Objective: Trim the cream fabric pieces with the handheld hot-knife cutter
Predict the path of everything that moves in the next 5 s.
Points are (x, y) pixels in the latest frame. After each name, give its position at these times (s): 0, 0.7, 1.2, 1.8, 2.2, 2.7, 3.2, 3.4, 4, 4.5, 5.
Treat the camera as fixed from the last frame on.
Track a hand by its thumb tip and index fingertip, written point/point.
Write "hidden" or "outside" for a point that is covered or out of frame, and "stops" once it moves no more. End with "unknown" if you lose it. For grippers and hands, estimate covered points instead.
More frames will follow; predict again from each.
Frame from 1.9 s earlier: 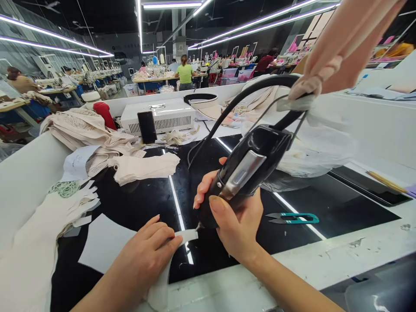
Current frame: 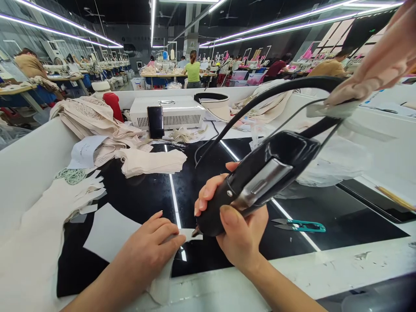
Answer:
black handheld hot-knife cutter: (260, 180) (262, 184) (266, 186) (263, 193) (260, 196) (256, 191) (235, 183) (232, 182) (215, 175) (218, 181) (209, 175)
cream fabric piece: (122, 230) (122, 231) (126, 228) (126, 222) (129, 220) (130, 224) (129, 233) stops
left hand: (172, 241)/(186, 240) (169, 241)/(185, 241) (152, 244)/(172, 228) (143, 247)/(171, 230) (172, 243)/(173, 233) (179, 271)/(179, 235) (184, 282)/(183, 242) (184, 284)/(183, 244) (186, 284)/(183, 246) (174, 275)/(175, 247) (175, 280)/(174, 247)
right hand: (221, 203)/(228, 178) (226, 205)/(233, 172) (218, 204)/(232, 190) (213, 210)/(230, 186) (206, 213)/(225, 189) (210, 210)/(221, 196) (193, 203)/(210, 183) (193, 198)/(207, 182) (179, 190)/(197, 176) (179, 200)/(197, 183) (174, 192)/(192, 174)

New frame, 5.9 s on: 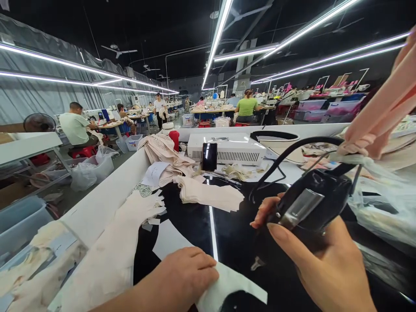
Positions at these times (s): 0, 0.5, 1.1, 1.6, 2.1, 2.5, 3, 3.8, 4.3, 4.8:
black handheld hot-knife cutter: (307, 206) (334, 229) (375, 257) (361, 259) (370, 266) (376, 268) (379, 270) (335, 239) (322, 230) (311, 230)
cream fabric piece: (218, 282) (225, 270) (226, 287) (229, 295) (214, 263) (218, 260) (218, 263) (224, 285) (222, 283) (223, 287)
left hand: (206, 281)/(214, 281) (225, 275)/(215, 269) (223, 293)/(230, 283) (224, 297)/(232, 290) outside outside/(245, 308) (227, 309)/(249, 307) (221, 302)/(248, 308) (219, 302)/(247, 310) outside
right hand: (261, 213)/(273, 203) (274, 229)/(295, 206) (300, 248)/(317, 221) (302, 257)/(318, 227) (300, 263)/(319, 249) (288, 266)/(325, 255) (300, 265)/(322, 244) (282, 242)/(296, 221) (270, 232)/(288, 225) (262, 230)/(283, 219)

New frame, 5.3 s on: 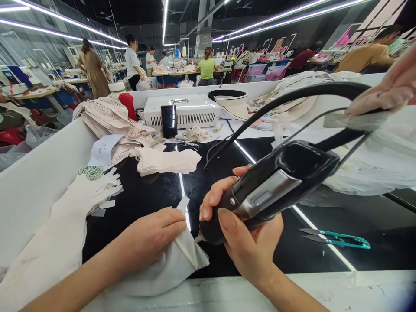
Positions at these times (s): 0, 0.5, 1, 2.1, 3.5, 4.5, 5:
black handheld hot-knife cutter: (269, 189) (273, 190) (276, 191) (277, 191) (249, 173) (252, 178) (239, 167)
left hand: (172, 232)/(189, 229) (162, 229)/(182, 225) (176, 254)/(190, 239) (174, 251)/(189, 238) (177, 253)/(193, 242) (171, 228)/(184, 224) (172, 229)/(184, 224)
right hand: (219, 203)/(238, 182) (218, 205)/(237, 185) (217, 204)/(237, 180) (217, 203)/(237, 180) (203, 183)/(225, 168) (207, 189)/(227, 173) (195, 176)/(217, 164)

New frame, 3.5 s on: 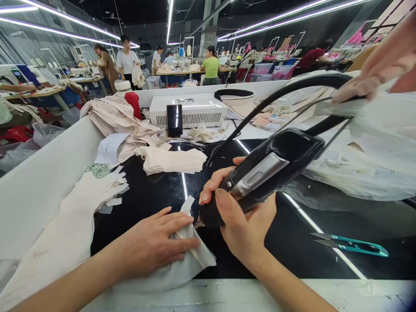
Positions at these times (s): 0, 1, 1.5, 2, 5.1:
black handheld hot-knife cutter: (261, 175) (266, 179) (244, 167) (237, 161) (377, 165)
cream fabric piece: (185, 264) (178, 258) (178, 259) (179, 257) (169, 275)
teal thread snips: (350, 244) (350, 244) (350, 244) (350, 244) (231, 257)
left hand: (183, 253)/(199, 243) (177, 228)/(189, 224) (178, 228)/(190, 225) (178, 227)/(190, 224) (207, 259)/(205, 251)
right hand: (215, 184)/(237, 169) (220, 190)/(239, 175) (206, 177)/(228, 165) (202, 171)/(222, 163) (243, 266)/(221, 236)

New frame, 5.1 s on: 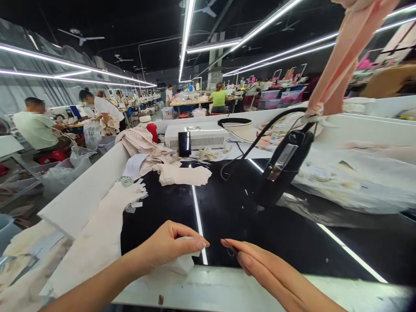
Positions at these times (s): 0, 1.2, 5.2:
cream fabric piece: (181, 258) (187, 256) (182, 218)
teal thread snips: (231, 251) (210, 256) hidden
left hand: (209, 245)/(210, 246) (205, 258)/(205, 265) (169, 195)/(165, 204)
right hand: (241, 260)/(227, 243) (211, 252)/(208, 273) unknown

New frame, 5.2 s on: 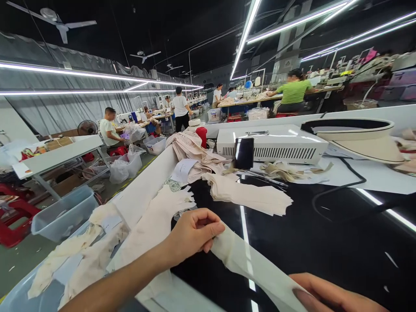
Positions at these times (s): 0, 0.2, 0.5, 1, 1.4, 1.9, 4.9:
cream fabric piece: (250, 264) (258, 262) (260, 209) (244, 195) (240, 193) (245, 193) (249, 195)
cream fabric piece: (150, 224) (150, 224) (150, 224) (150, 224) (150, 224) (150, 224) (191, 209)
left hand: (230, 223)/(219, 230) (226, 220)/(215, 226) (225, 185)/(216, 191) (218, 190)/(220, 194) (220, 190)/(220, 192) (236, 190)/(236, 183) (188, 200)/(190, 202)

